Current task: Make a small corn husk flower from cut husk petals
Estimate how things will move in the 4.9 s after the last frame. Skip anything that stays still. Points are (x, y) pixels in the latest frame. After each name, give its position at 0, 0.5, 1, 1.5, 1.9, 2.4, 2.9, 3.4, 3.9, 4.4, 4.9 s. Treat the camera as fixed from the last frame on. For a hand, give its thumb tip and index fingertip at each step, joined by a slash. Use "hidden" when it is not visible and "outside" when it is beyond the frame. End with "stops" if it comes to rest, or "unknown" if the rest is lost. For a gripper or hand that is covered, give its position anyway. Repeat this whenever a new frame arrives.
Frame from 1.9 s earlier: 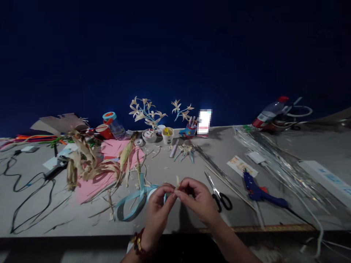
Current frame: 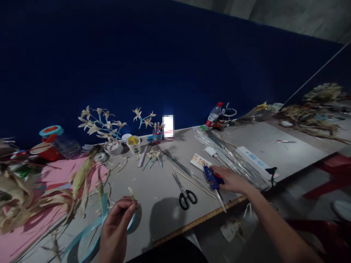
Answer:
small corn husk flower on a stem: (132, 196) (136, 196) (145, 194) (141, 195) (141, 196) (138, 200) stops
blue hot glue gun: (212, 178) (221, 161) (202, 195) (187, 206) (173, 215) (170, 221) (168, 223) (168, 223) (167, 225) (167, 225) (169, 222)
left hand: (134, 205)/(132, 205) (136, 204)/(134, 205) (145, 198)/(144, 202) (140, 201)/(140, 206) (140, 202)/(139, 208) (139, 205)/(138, 211) stops
right hand: (221, 184)/(211, 174) (220, 168)/(218, 162) (194, 197)/(189, 193) unknown

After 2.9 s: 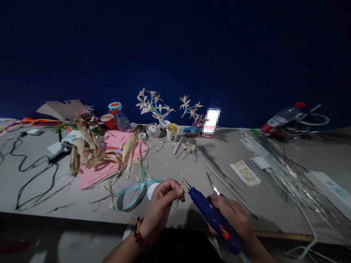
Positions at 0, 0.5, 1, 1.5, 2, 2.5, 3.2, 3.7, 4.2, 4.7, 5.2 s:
small corn husk flower on a stem: (182, 185) (182, 184) (182, 184) (182, 184) (182, 184) (183, 184) (179, 185) (162, 182) (136, 175) (119, 180) (125, 176)
blue hot glue gun: (214, 219) (216, 220) (216, 221) (217, 222) (217, 219) (217, 224) (213, 207) (262, 196) (255, 194) (259, 197) (259, 197)
left hand: (183, 189)/(180, 194) (182, 190)/(180, 194) (183, 189)/(180, 194) (182, 189)/(180, 194) (183, 189)/(180, 194) (183, 190)/(180, 195) (180, 192)/(176, 198) (161, 188)/(158, 192) (137, 182)/(135, 186) (119, 185)/(119, 190) (123, 182)/(123, 186)
right hand: (213, 213)/(209, 208) (214, 215)/(210, 209) (213, 214)/(211, 209) (215, 215)/(211, 211) (215, 215)/(211, 210) (215, 217)/(210, 211) (218, 211)/(215, 202) (272, 205)/(266, 195) (252, 182)/(251, 179) (174, 143)/(176, 140) (173, 142)/(176, 139)

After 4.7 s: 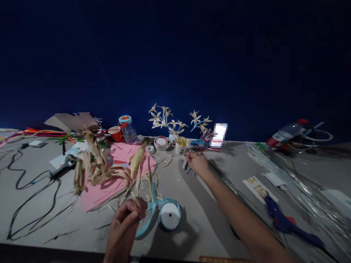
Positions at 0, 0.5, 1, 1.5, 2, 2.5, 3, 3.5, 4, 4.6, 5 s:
small corn husk flower on a stem: (136, 202) (141, 197) (145, 201) (147, 200) (168, 191) (188, 197) (192, 199) (195, 201) (203, 207) stops
cut corn husk petal: hidden hidden hidden (183, 155) (185, 178) (197, 189) (203, 193) (205, 202) (209, 204) (207, 205) (208, 207)
left hand: (138, 209)/(136, 215) (140, 205)/(140, 210) (145, 209)/(143, 214) (147, 209)/(146, 214) (168, 197)/(166, 200) (191, 205)/(189, 209) (195, 206)/(193, 210) (199, 207)/(194, 213) (208, 214)/(204, 218) (208, 215)/(206, 220) (208, 216)/(206, 221)
right hand: (184, 157)/(185, 154) (182, 155)/(184, 152) (183, 154)/(185, 151) (182, 155)/(184, 152) (189, 182)/(188, 184) (201, 196)/(199, 200) (205, 199)/(201, 200) (210, 202)/(209, 205) (210, 203)/(211, 207) stops

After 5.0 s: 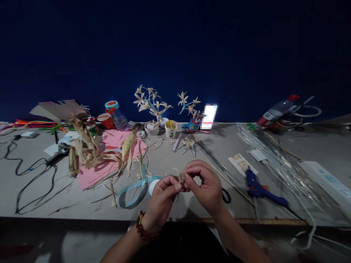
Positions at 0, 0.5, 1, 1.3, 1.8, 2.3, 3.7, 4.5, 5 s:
small corn husk flower on a stem: (179, 179) (180, 179) (180, 181) (180, 181) (180, 182) (181, 181) (186, 192) stops
cut corn husk petal: (182, 178) (182, 178) (182, 179) (183, 179) (184, 179) (183, 182) (193, 195) stops
left hand: (182, 184)/(180, 189) (182, 186)/(179, 189) (183, 187)/(179, 189) (182, 187)/(179, 189) (183, 191)/(179, 191) (181, 186)/(180, 189) (186, 199)/(184, 198) stops
right hand: (186, 173)/(185, 176) (185, 174)/(184, 176) (184, 177)/(184, 177) (185, 177)/(184, 176) (184, 178)/(184, 179) (186, 185)/(182, 178) (187, 196)/(187, 191) (185, 196)/(188, 192) (184, 194)/(187, 191)

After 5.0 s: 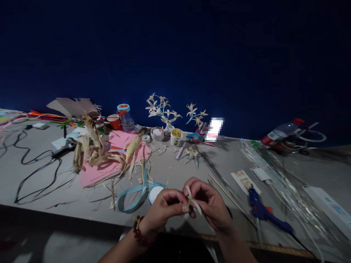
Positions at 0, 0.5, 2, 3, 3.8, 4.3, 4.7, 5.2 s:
small corn husk flower on a stem: (190, 199) (189, 197) (192, 199) (189, 196) (186, 191) (183, 191) (185, 194) (177, 188)
cut corn husk petal: (197, 205) (194, 200) (198, 206) (192, 199) (187, 192) (184, 183) (190, 188) (182, 184)
left hand: (191, 209)/(187, 208) (189, 205)/(186, 204) (191, 206)/(188, 207) (189, 201)/(186, 203) (186, 199)/(185, 200) (186, 199)/(183, 199) (186, 200)/(182, 199) (181, 195)/(180, 199)
right hand: (189, 203)/(192, 201) (192, 201)/(189, 198) (192, 203)/(193, 204) (192, 198)/(189, 193) (188, 192)/(190, 195) (189, 195)/(187, 196) (188, 198)/(189, 200) (203, 198)/(199, 205)

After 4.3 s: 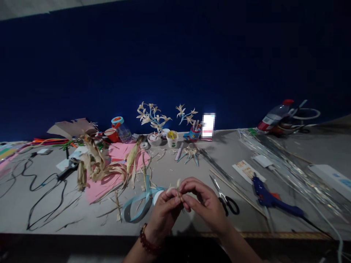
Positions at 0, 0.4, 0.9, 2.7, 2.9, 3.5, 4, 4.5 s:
small corn husk flower on a stem: (179, 191) (182, 194) (173, 189) (173, 184) (173, 182) (182, 182) stops
blue hot glue gun: (267, 198) (267, 198) (267, 198) (281, 178) (298, 174) (220, 209) (215, 207) (214, 207)
cut corn husk petal: (179, 183) (185, 188) (178, 185) (175, 179) (176, 177) (185, 177) stops
left hand: (181, 199)/(181, 199) (183, 200)/(180, 199) (178, 196)/(179, 200) (173, 189)/(172, 190) (175, 188)/(175, 191) (182, 188)/(181, 191) stops
right hand: (184, 194)/(182, 195) (184, 197)/(185, 199) (200, 195)/(198, 203) (280, 181)/(274, 181) (291, 178)/(279, 182) (212, 209)/(209, 207) (206, 209)/(207, 207) (206, 210)/(208, 209)

